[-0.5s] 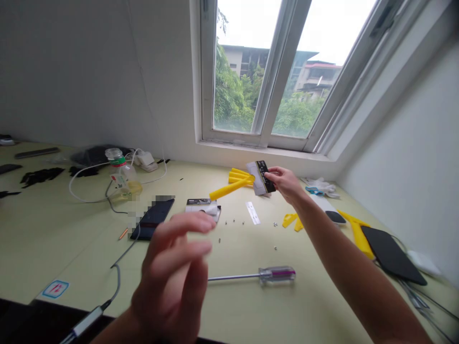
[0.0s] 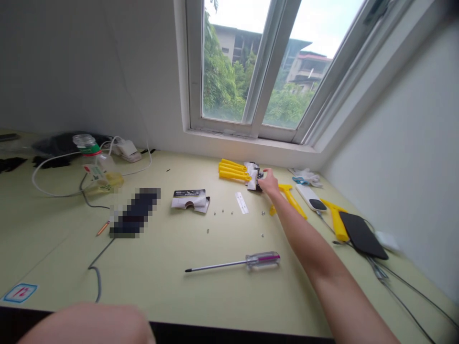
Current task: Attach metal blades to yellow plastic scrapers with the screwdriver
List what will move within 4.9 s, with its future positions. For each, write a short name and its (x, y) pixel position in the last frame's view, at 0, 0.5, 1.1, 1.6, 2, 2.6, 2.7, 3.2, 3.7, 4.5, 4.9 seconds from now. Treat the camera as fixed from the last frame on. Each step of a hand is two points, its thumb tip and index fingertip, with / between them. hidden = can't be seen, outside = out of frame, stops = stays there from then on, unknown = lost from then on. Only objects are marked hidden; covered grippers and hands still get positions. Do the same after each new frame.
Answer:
yellow plastic scraper body: (293, 201) (293, 201) (298, 200) (241, 217) (209, 220) (209, 227) (213, 225) (229, 223) (230, 221) (235, 237) (230, 245)
metal scraper blade: (242, 203) (242, 203) (242, 203) (242, 203) (242, 203) (242, 203) (242, 203) (244, 212) (253, 190) (249, 202) (245, 203)
screwdriver with clear purple handle: (240, 262) (240, 262) (240, 262) (244, 255) (250, 258) stops
right hand: (261, 181)/(265, 172) (265, 183)/(263, 181) (296, 201)/(297, 202) (242, 231)/(238, 211) (256, 205)/(252, 204) (244, 211)/(240, 197) (244, 213)/(240, 196) (248, 219)/(245, 201) (254, 189)/(256, 182) (243, 197)/(240, 193) (238, 199)/(240, 201)

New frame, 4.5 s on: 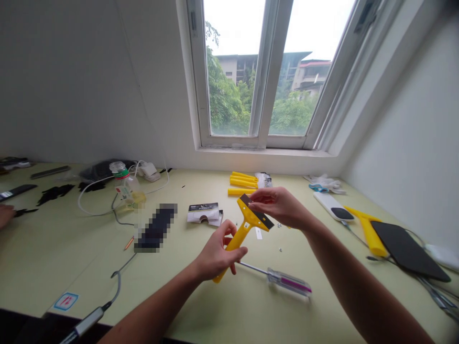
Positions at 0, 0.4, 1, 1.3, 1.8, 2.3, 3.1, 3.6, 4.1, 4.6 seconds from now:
yellow plastic scraper body: (236, 242) (232, 250) (224, 271) (222, 271) (217, 267) (213, 268) (214, 256) (213, 253) (213, 260) (211, 262)
metal scraper blade: (257, 212) (253, 213) (241, 226) (239, 230) (238, 234) (238, 234) (224, 219) (219, 215) (225, 222) (227, 224)
yellow plastic clamp plate: (290, 219) (290, 219) (290, 219) (290, 219) (290, 219) (290, 219) (290, 219) (290, 219) (286, 215) (259, 212)
left hand: (248, 248)/(236, 238) (250, 257)/(237, 241) (241, 233)/(237, 236) (243, 235)/(236, 237) (241, 234)/(237, 240) (241, 234)/(238, 244) (227, 219)/(225, 229) (223, 214)/(220, 225) (227, 219)/(227, 229) (229, 221)/(228, 233)
right hand: (249, 207)/(248, 204) (245, 210)/(248, 212) (232, 221)/(234, 221) (231, 225)/(235, 225) (230, 229)/(234, 223) (235, 230)/(237, 232) (260, 209)/(257, 208) (300, 214)/(296, 210) (294, 218)/(295, 214) (267, 211)/(266, 209)

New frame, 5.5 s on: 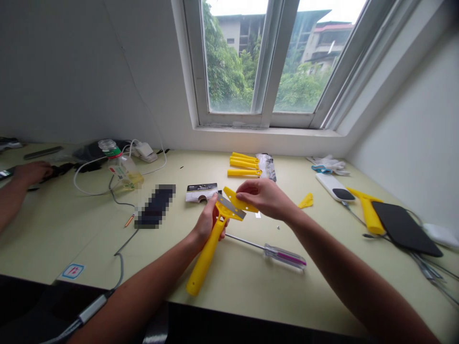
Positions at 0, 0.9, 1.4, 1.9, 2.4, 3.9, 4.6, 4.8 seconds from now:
yellow plastic scraper body: (212, 243) (211, 245) (211, 243) (206, 234) (205, 235) (214, 251) (216, 242) (224, 225)
metal scraper blade: (231, 206) (229, 204) (233, 203) (222, 195) (224, 196) (243, 216) (247, 221) (249, 217)
yellow plastic clamp plate: (240, 201) (225, 208) (229, 209) (218, 200) (223, 201) (232, 218) (239, 219) (244, 215)
small metal fastener: (279, 205) (279, 205) (279, 205) (279, 205) (279, 204) (229, 208) hidden hidden
left hand: (218, 193)/(229, 214) (225, 198)/(227, 215) (236, 207)/(231, 214) (223, 196)/(220, 205) (225, 199)/(222, 206) (243, 217)/(239, 219) (240, 220)/(237, 208) (238, 225)/(240, 201)
right hand: (237, 196)/(237, 198) (227, 202)/(231, 201) (235, 203)/(236, 208) (272, 192)/(272, 194) (284, 206)/(279, 203) (231, 209)/(230, 212) (234, 209)/(228, 204) (237, 204)/(233, 199)

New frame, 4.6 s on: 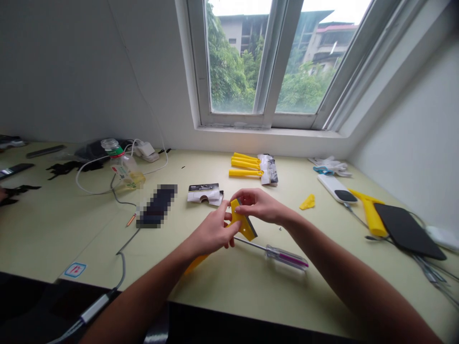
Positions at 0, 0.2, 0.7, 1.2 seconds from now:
yellow plastic scraper body: (217, 243) (226, 226) (222, 228) (202, 211)
yellow plastic clamp plate: (243, 221) (245, 217) (246, 217) (215, 189)
left hand: (242, 221)/(239, 209) (240, 226)/(242, 202) (236, 227)/(247, 221) (218, 198)/(216, 180)
right hand: (236, 210)/(230, 204) (238, 205)/(235, 199) (241, 205)/(238, 200) (248, 204)/(243, 204)

